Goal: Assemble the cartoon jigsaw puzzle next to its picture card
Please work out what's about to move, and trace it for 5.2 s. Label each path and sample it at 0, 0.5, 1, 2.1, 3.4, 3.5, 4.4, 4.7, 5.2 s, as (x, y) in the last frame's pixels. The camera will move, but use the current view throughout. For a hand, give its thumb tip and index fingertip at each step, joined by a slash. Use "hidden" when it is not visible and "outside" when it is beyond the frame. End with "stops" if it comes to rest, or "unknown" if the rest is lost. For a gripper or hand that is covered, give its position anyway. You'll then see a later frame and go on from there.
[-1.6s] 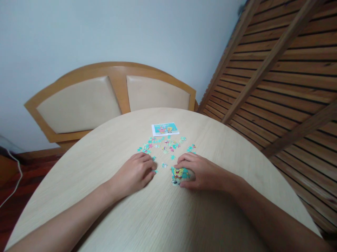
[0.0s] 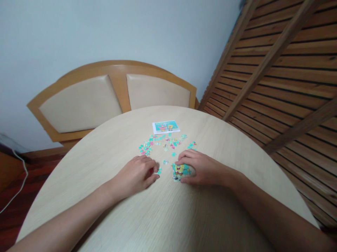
assembled SpongeBob puzzle section: (181, 171) (178, 171) (178, 171) (178, 171) (181, 171) (182, 175) (182, 179) stops
turquoise puzzle piece: (159, 171) (160, 171) (163, 190) (169, 166) stops
left hand: (158, 175)/(156, 175) (153, 165)/(157, 162) (163, 167)/(167, 159) (163, 167)/(166, 164) (141, 150)/(144, 149) (141, 150)/(145, 150) (151, 161)/(153, 161) (159, 172)/(163, 173) (168, 178)/(170, 180)
right hand: (182, 182)/(176, 167) (169, 180)/(166, 168) (163, 198)/(162, 187) (168, 169)/(168, 162) (177, 175)/(173, 167) (178, 181)/(172, 171) (173, 181)/(166, 166) stops

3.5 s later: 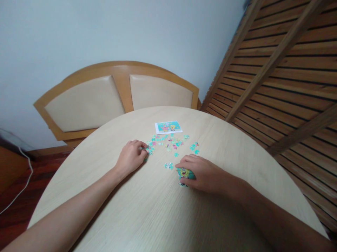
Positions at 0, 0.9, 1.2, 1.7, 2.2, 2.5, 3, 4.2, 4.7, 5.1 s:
pink and turquoise puzzle piece: (144, 148) hidden hidden hidden (168, 177) stops
left hand: (144, 150)/(147, 150) (154, 161)/(155, 161) (161, 172)/(166, 173) (171, 178)/(173, 180) (162, 164)/(163, 147) (162, 164)/(163, 148) (159, 159)/(163, 157) (161, 163)/(165, 164) (163, 160)/(165, 161) (164, 162)/(166, 162)
right hand: (180, 181)/(175, 171) (175, 181)/(169, 166) (176, 181)/(169, 164) (175, 181)/(169, 165) (174, 176)/(168, 164) (174, 176)/(168, 166) (176, 183)/(170, 170) (175, 187)/(168, 173) (173, 192)/(166, 176) (173, 192)/(166, 176)

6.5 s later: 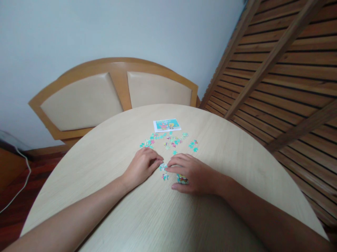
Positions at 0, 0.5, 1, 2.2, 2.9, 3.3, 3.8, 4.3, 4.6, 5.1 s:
left hand: (162, 161)/(163, 163) (166, 168)/(169, 164) stops
right hand: (172, 188)/(166, 172) (173, 180)/(169, 168) (199, 142)/(195, 142) (191, 142)/(189, 136) (186, 147)/(179, 141) (186, 148)/(179, 142) (186, 149)/(179, 142) (186, 147)/(184, 136) (186, 145)/(185, 137) (190, 140)/(186, 139)

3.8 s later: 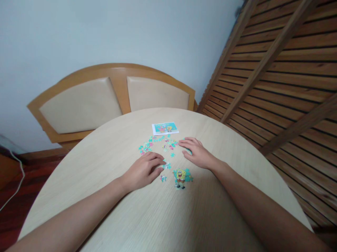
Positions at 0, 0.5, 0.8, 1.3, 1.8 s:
right hand: (183, 152)/(177, 144) (183, 150)/(181, 139) (184, 147)/(182, 140) (188, 143)/(184, 141) (189, 144)/(186, 140)

